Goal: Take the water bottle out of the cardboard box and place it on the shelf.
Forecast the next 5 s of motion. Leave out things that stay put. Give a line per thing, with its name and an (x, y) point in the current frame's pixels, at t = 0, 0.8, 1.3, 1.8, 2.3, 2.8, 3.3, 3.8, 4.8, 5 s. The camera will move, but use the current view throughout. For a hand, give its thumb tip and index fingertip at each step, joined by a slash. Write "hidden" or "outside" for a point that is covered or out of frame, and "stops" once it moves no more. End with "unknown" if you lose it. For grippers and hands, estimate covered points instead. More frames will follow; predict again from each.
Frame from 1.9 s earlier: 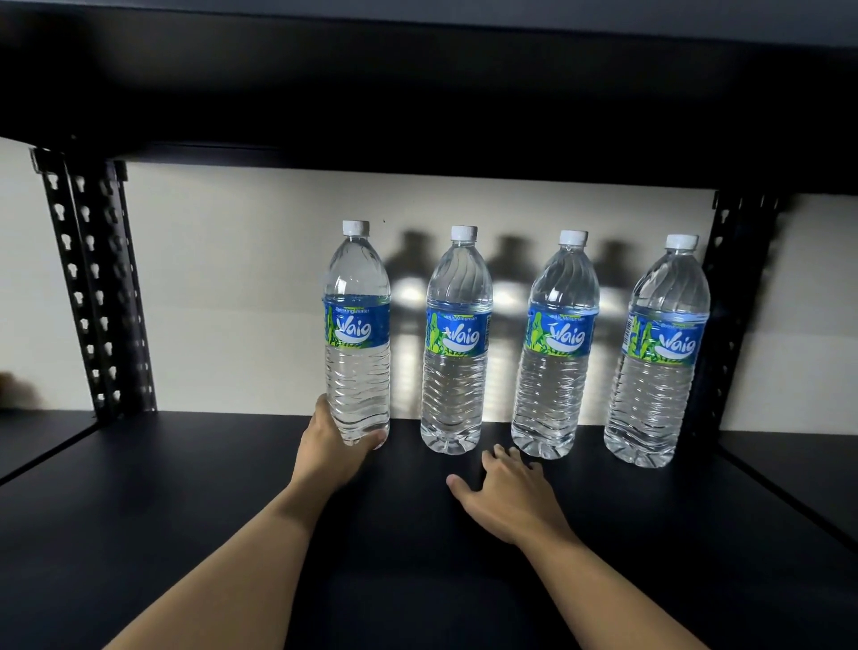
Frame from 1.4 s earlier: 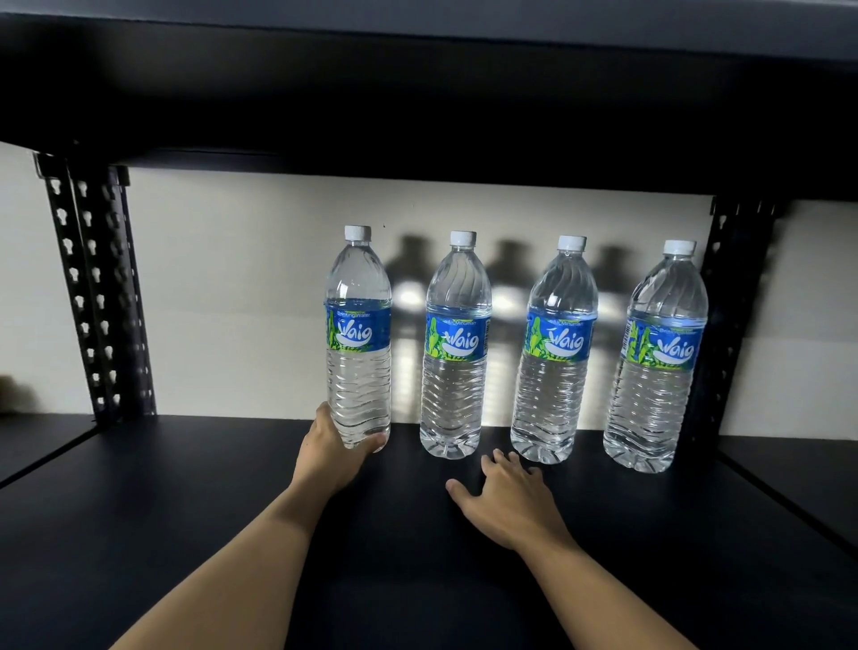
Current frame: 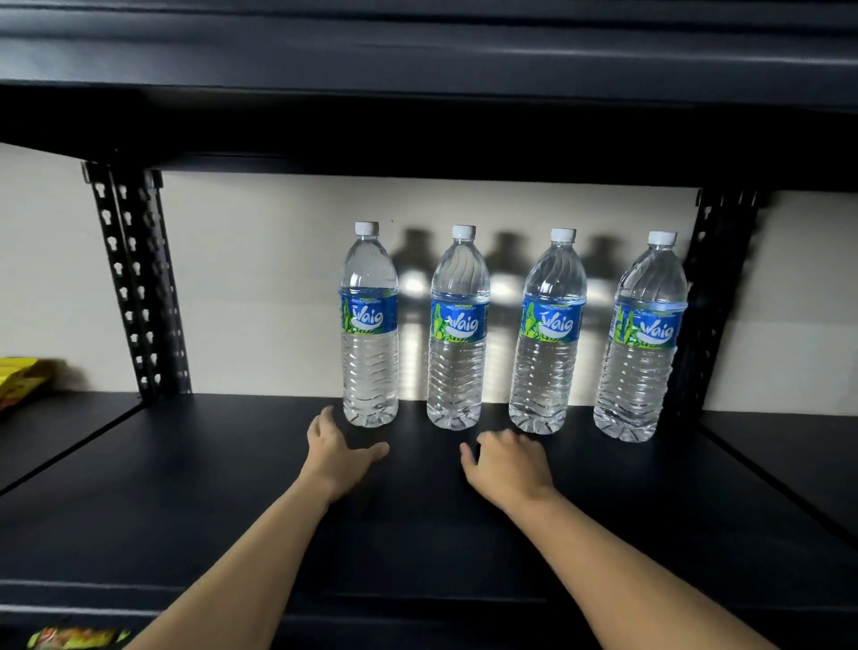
left hand: (385, 451)/(330, 409) outside unknown
right hand: (465, 445)/(484, 456) outside outside outside outside outside outside outside outside outside/(358, 581)

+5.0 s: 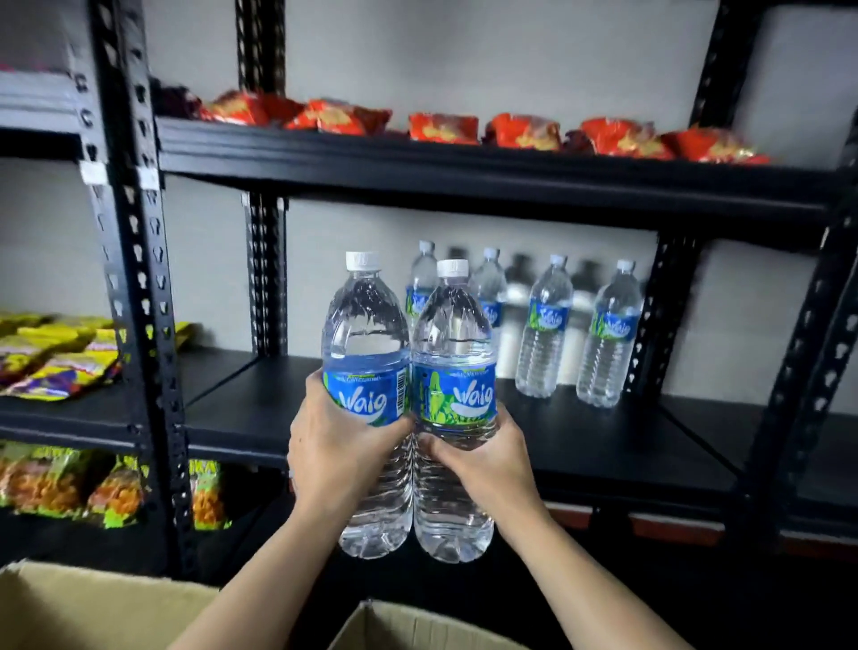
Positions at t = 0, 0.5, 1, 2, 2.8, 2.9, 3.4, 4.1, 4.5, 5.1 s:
clear water bottle with blue label: (454, 415) (391, 332) (360, 312) (368, 317) (365, 315) stops
clear water bottle with blue label: (367, 409) (327, 326) (299, 302) (299, 307) (293, 307) (292, 307) (296, 308) (307, 305) stops
left hand: (415, 407)/(347, 380) (362, 323)/(309, 308) (328, 304)/(284, 289) (323, 311)/(283, 291) (317, 310)/(275, 292) (317, 310)/(275, 294) (321, 312)/(282, 295) (330, 309)/(292, 293) (330, 334)/(289, 311) (324, 354)/(292, 345)
right hand: (414, 434)/(446, 402) (357, 334)/(395, 321) (332, 316)/(367, 304) (345, 325)/(380, 310) (341, 333)/(376, 327) (340, 334)/(377, 328) (354, 358)/(375, 337) (351, 392)/(365, 380) (352, 392)/(365, 380) (352, 388)/(377, 375)

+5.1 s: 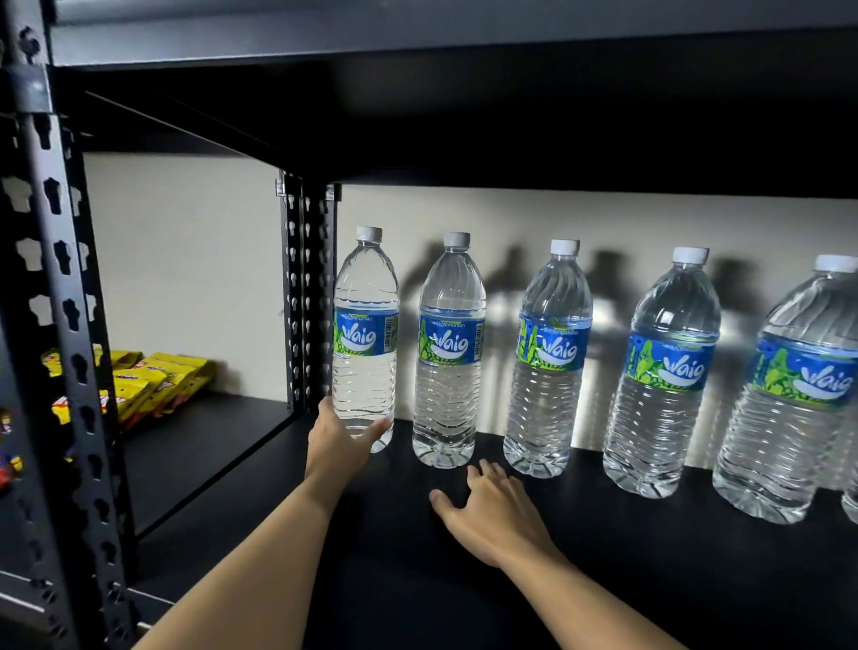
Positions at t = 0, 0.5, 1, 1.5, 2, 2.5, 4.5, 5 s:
left hand: (387, 420)/(340, 401) (381, 426)/(337, 403) (377, 425)/(335, 404) (377, 423)/(333, 402) (375, 424)/(332, 402) (376, 439)/(323, 407) outside unknown
right hand: (434, 487)/(470, 457) (437, 485)/(475, 455) (437, 486)/(473, 456) (436, 486)/(473, 456) (435, 485)/(472, 455) (437, 487)/(471, 469) outside outside

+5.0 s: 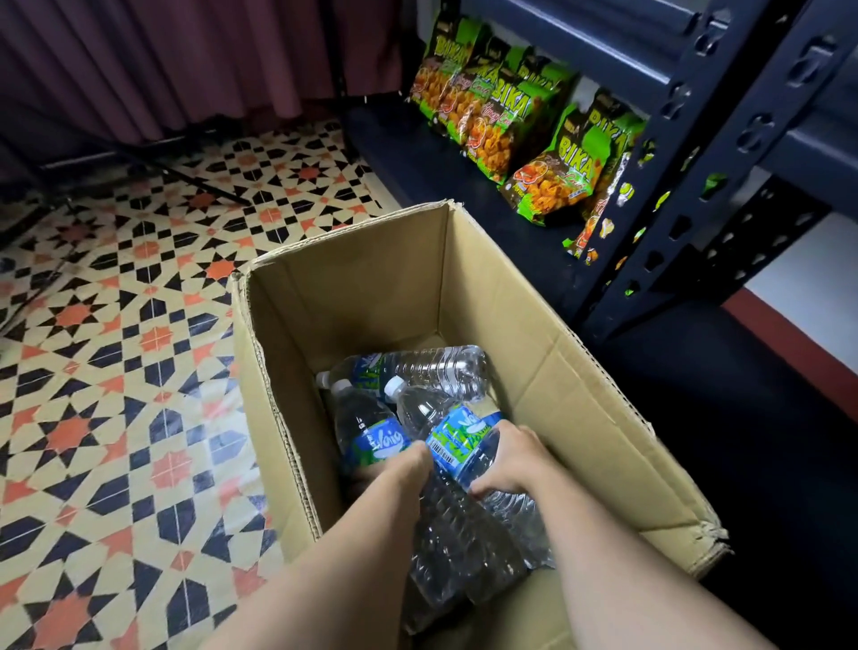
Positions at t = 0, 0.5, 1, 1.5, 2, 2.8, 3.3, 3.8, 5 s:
clear water bottle with blue label: (476, 462) (474, 461) (494, 411) outside hidden hidden hidden hidden hidden
clear water bottle with blue label: (375, 452) (392, 474) (426, 446) (529, 354) hidden hidden hidden hidden hidden
right hand: (461, 494)/(491, 437) (455, 499)/(481, 453) (464, 433)/(504, 396) (600, 403)/(717, 364) unknown

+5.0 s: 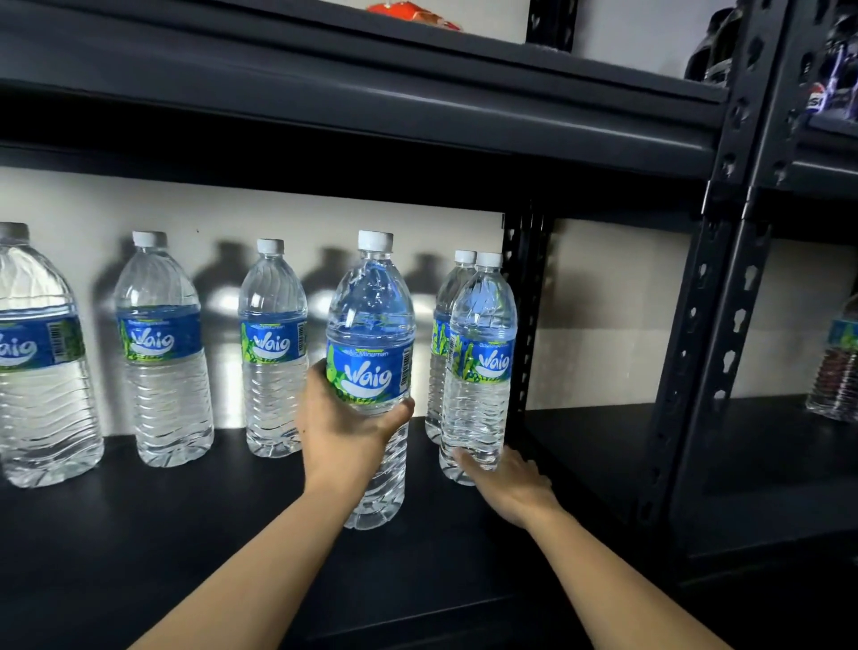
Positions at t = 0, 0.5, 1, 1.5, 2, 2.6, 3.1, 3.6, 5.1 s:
clear water bottle with blue label: (370, 385) (378, 363) (377, 377) stops
left hand: (410, 404)/(351, 365) (411, 378)/(356, 348) (414, 403)/(354, 366) (406, 455)/(355, 417) (407, 449)/(356, 424) (412, 444)/(353, 431) (414, 453)/(359, 434) (297, 541)/(289, 520) unknown
right hand: (454, 453)/(500, 445) (455, 484)/(505, 455) (454, 486)/(504, 455) (453, 486)/(501, 454) (453, 485)/(501, 453) (451, 485)/(499, 457) (451, 485)/(499, 456) (416, 516)/(439, 502) outside

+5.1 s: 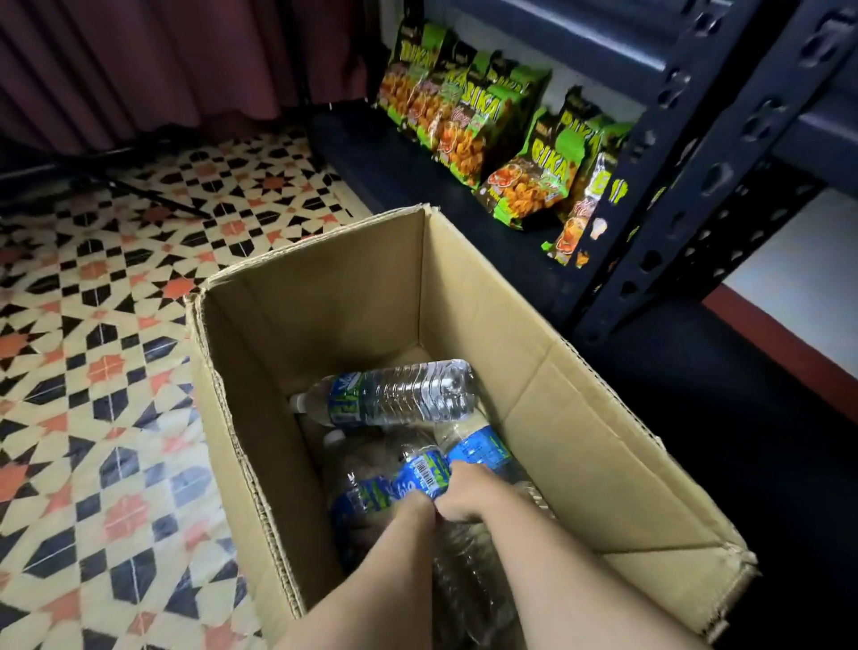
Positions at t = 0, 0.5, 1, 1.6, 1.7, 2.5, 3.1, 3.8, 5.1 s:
clear water bottle with blue label: (437, 507) (438, 515) (436, 513) (442, 507) (463, 497) (637, 415) hidden hidden hidden
clear water bottle with blue label: hidden hidden (379, 529) (376, 526) (397, 515) (433, 381) hidden hidden hidden
right hand: (442, 505)/(454, 481) (436, 528)/(465, 462) (430, 535)/(462, 461) (423, 522)/(455, 486) (440, 513)/(470, 474) (605, 490)/(669, 309) unknown

